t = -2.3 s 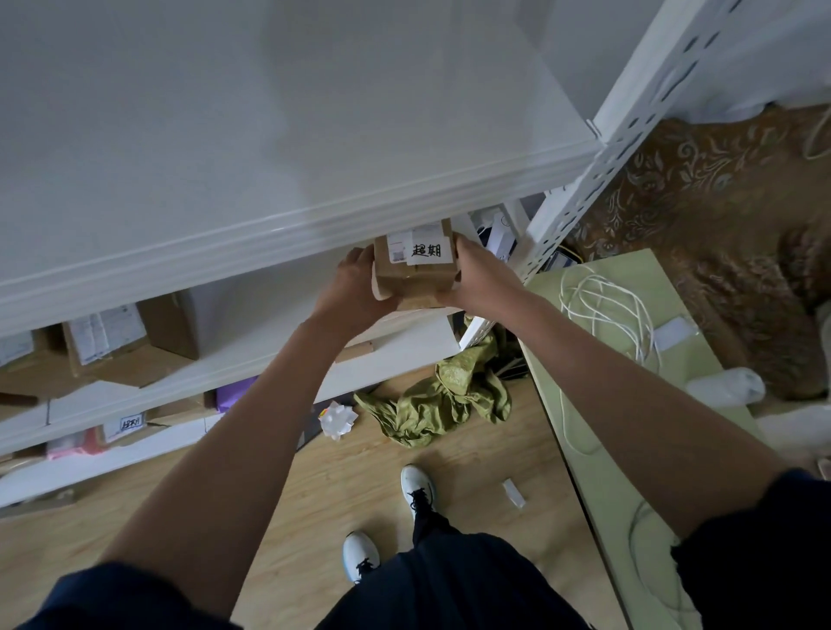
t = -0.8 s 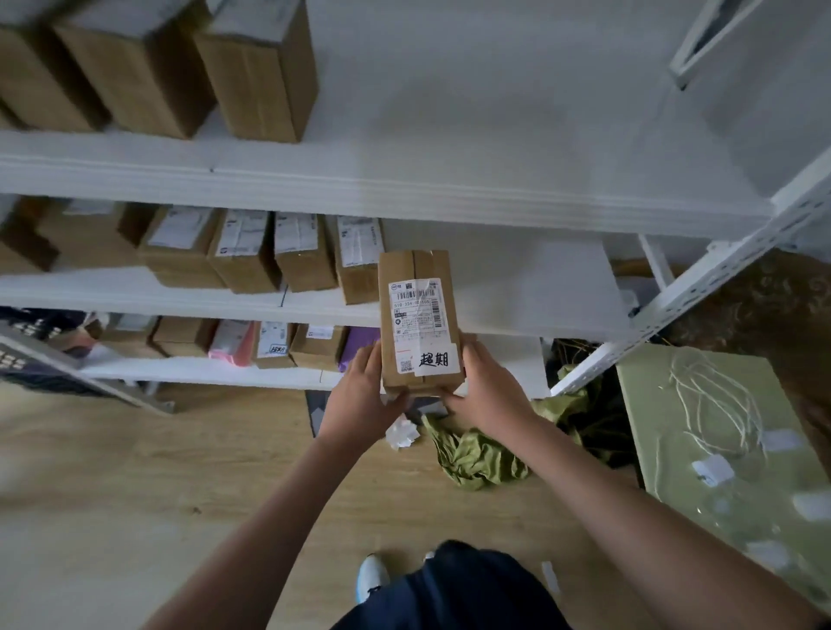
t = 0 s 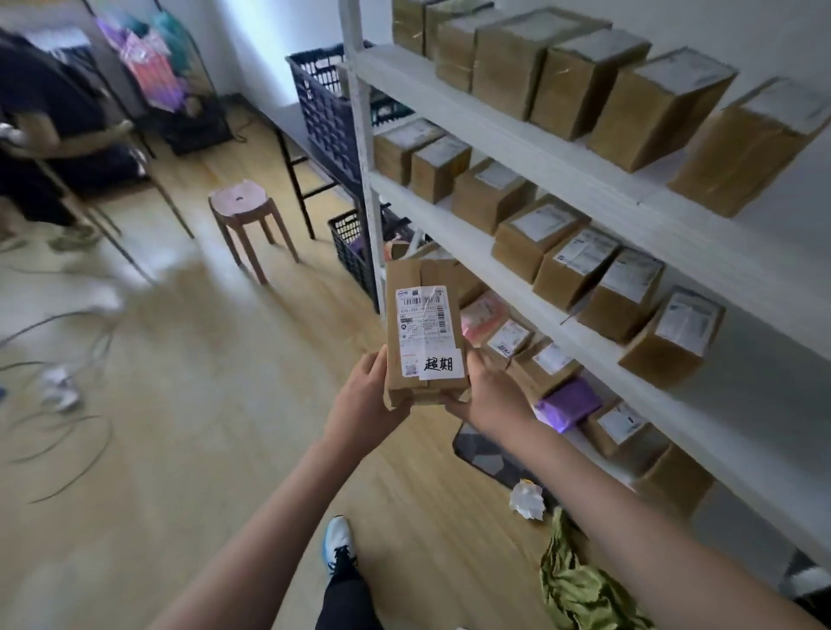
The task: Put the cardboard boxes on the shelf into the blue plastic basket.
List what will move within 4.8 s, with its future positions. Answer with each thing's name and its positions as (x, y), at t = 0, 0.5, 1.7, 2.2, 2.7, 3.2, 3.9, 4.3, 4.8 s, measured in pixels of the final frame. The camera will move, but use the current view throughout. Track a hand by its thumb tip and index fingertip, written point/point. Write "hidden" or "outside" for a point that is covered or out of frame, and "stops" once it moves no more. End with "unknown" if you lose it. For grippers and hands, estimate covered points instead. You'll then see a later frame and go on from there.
long cardboard box with white handwritten sticker: (425, 330) (276, 227) (295, 27) (361, 54) (381, 98) (391, 108) (387, 96) stops
left hand: (409, 404)/(403, 353) (247, 272)/(242, 232) (261, 43)/(265, 15) (324, 59)/(337, 43) (341, 90)/(357, 85) (352, 102)/(367, 99) (347, 86)/(363, 83) (327, 79)/(343, 78) (307, 105)/(323, 102)
right hand: (442, 398)/(459, 357) (278, 270)/(291, 232) (268, 43)/(287, 23) (331, 58)/(353, 40) (350, 99)/(369, 93) (367, 111)/(393, 88) (355, 97)/(384, 79) (325, 92)/(340, 90) (299, 129)/(316, 134)

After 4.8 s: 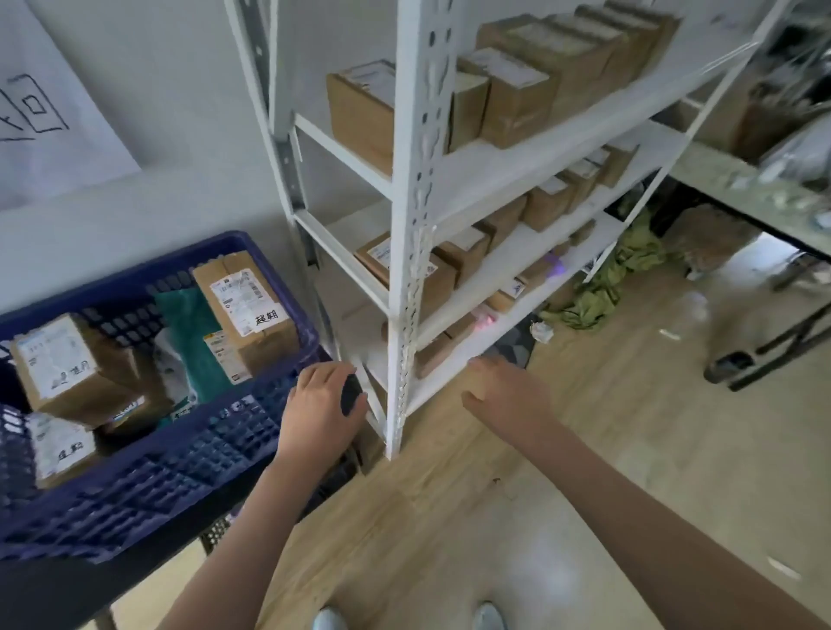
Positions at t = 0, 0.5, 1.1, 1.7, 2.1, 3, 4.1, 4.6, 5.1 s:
wide cardboard box with yellow-logo label: (430, 353) (430, 353) (430, 353) (430, 353) (430, 353) (444, 366) (436, 354) (423, 357) (423, 358)
left hand: (363, 395)/(352, 367) (511, 385)/(497, 364) (503, 333)/(484, 326) (445, 377)/(419, 367) (440, 373)/(426, 370) (463, 394)/(442, 381) (451, 383)/(432, 371) (435, 381)/(420, 383) (466, 369)/(462, 371)
right hand: (465, 386)/(467, 360) (600, 352)/(595, 333) (568, 282)/(561, 270) (466, 352)/(461, 339) (458, 359)/(452, 347) (472, 382)/(467, 366) (461, 371)/(455, 353) (448, 371)/(446, 359) (482, 354)/(476, 341)

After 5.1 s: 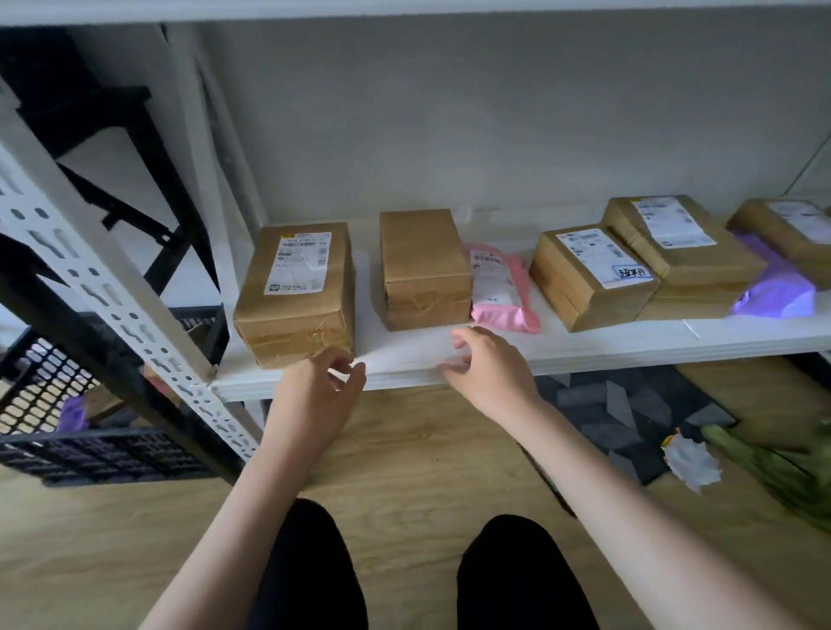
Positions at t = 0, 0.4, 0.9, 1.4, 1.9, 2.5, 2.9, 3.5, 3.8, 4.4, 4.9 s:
medium cardboard box with red-logo label: (425, 266) (425, 266) (427, 262) (439, 295) (416, 287) (421, 286) (428, 280) (406, 289) (415, 266) (406, 279) (398, 282)
left hand: (361, 363)/(356, 364) (399, 326)/(389, 316) (408, 310)/(390, 301) (425, 359)/(401, 319) (411, 368)/(399, 360) (417, 359)/(410, 340) (428, 355)/(411, 343) (397, 349)/(370, 339) (411, 336)/(377, 301) (400, 353)/(377, 317) (381, 371)/(376, 388)
right hand: (440, 362)/(450, 332) (475, 337)/(480, 318) (458, 309)/(473, 303) (468, 367)/(483, 350) (462, 320)/(463, 282) (451, 343)/(464, 316) (459, 323)/(461, 279) (434, 337)/(446, 295) (443, 321)/(455, 277) (435, 339)/(450, 303) (462, 356)/(483, 297)

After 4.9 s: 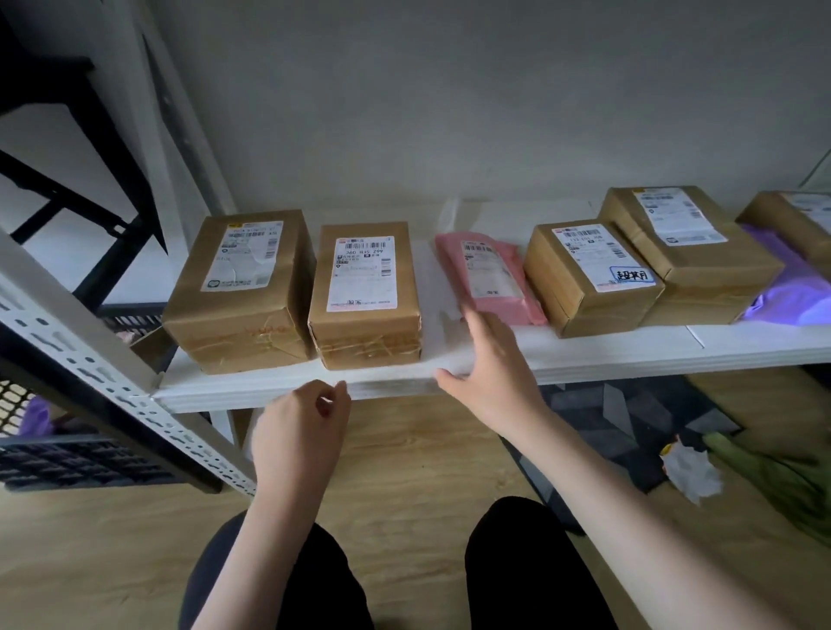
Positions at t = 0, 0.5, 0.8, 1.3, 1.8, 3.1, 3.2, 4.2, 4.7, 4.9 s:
pink plastic mailer: (488, 277) (488, 277) (498, 271) (501, 298) (499, 269) (455, 299) stops
small cardboard box with blue-bordered sticker: (592, 275) (592, 275) (592, 275) (592, 275) (592, 275) (592, 275) (592, 275) (589, 289) (598, 243) (601, 233)
left hand: (343, 383)/(339, 402) (494, 318)/(479, 306) (484, 333)/(464, 309) (492, 351)/(471, 328) (512, 336)/(480, 309) (540, 330)/(525, 324) (573, 320)/(554, 301) (584, 343)/(563, 301) (590, 313)/(560, 250) (592, 306)/(563, 240)
right hand: (436, 367)/(461, 299) (508, 341)/(527, 290) (503, 327)/(514, 313) (514, 353)/(520, 338) (516, 336)/(531, 327) (603, 339)/(610, 312) (613, 331)/(622, 302) (626, 343)/(638, 347) (618, 312)/(631, 278) (623, 305)/(638, 275)

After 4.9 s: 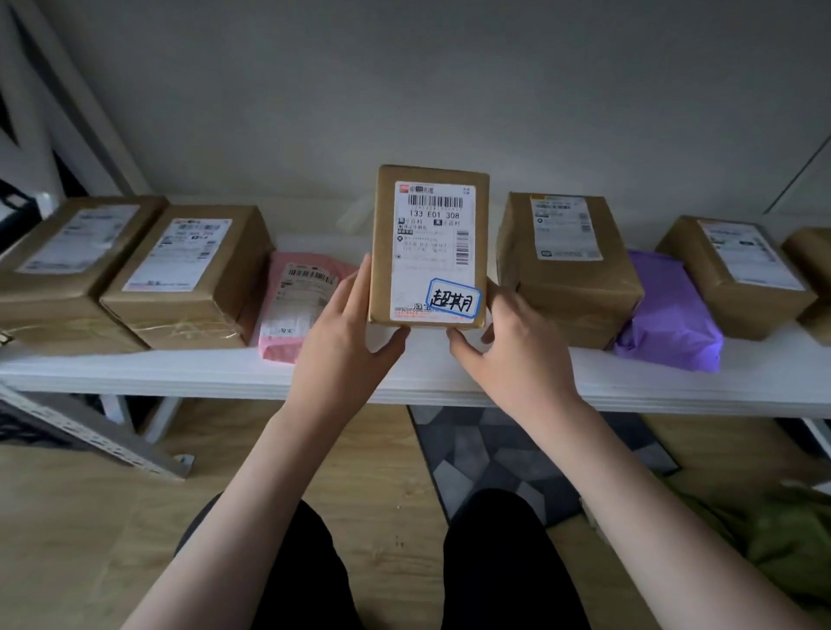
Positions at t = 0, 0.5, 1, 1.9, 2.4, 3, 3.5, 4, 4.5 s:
small cardboard box with blue-bordered sticker: (430, 248) (101, 306) outside hidden hidden outside outside outside outside
left hand: (410, 327)/(379, 253) (112, 431)/(10, 350) outside unknown
right hand: (450, 330)/(474, 298) (162, 404)/(193, 338) outside unknown

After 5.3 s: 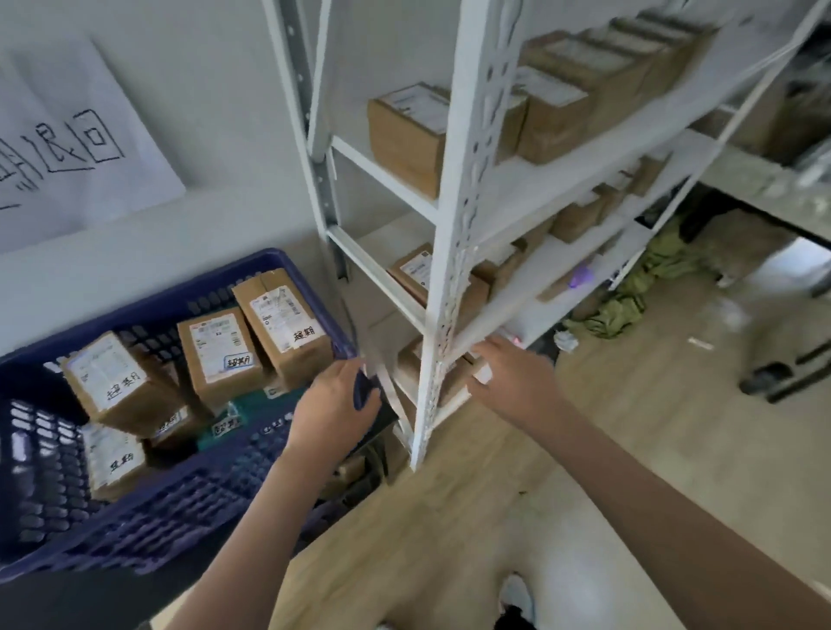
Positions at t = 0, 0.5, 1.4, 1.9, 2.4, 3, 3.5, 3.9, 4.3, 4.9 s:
large creased cardboard box with yellow-logo label: hidden (554, 279) (554, 279) (554, 279) (554, 279) (555, 273) (572, 273) (563, 294) (548, 308) (557, 305)
left hand: (377, 388)/(365, 360) (575, 371)/(554, 350) (666, 237)/(642, 227) (659, 245)/(637, 242) (569, 296)/(546, 290) (556, 296)/(538, 291) (571, 304)/(556, 292) (566, 318)/(548, 307) (546, 335)/(537, 332) (586, 294)/(579, 292)
right hand: (467, 372)/(472, 348) (691, 365)/(688, 342) (745, 216)/(741, 216) (703, 212)/(692, 208) (589, 278)/(583, 264) (567, 286)/(567, 275) (583, 294)/(584, 281) (572, 304)/(568, 291) (557, 317)/(551, 304) (603, 279)/(599, 271)

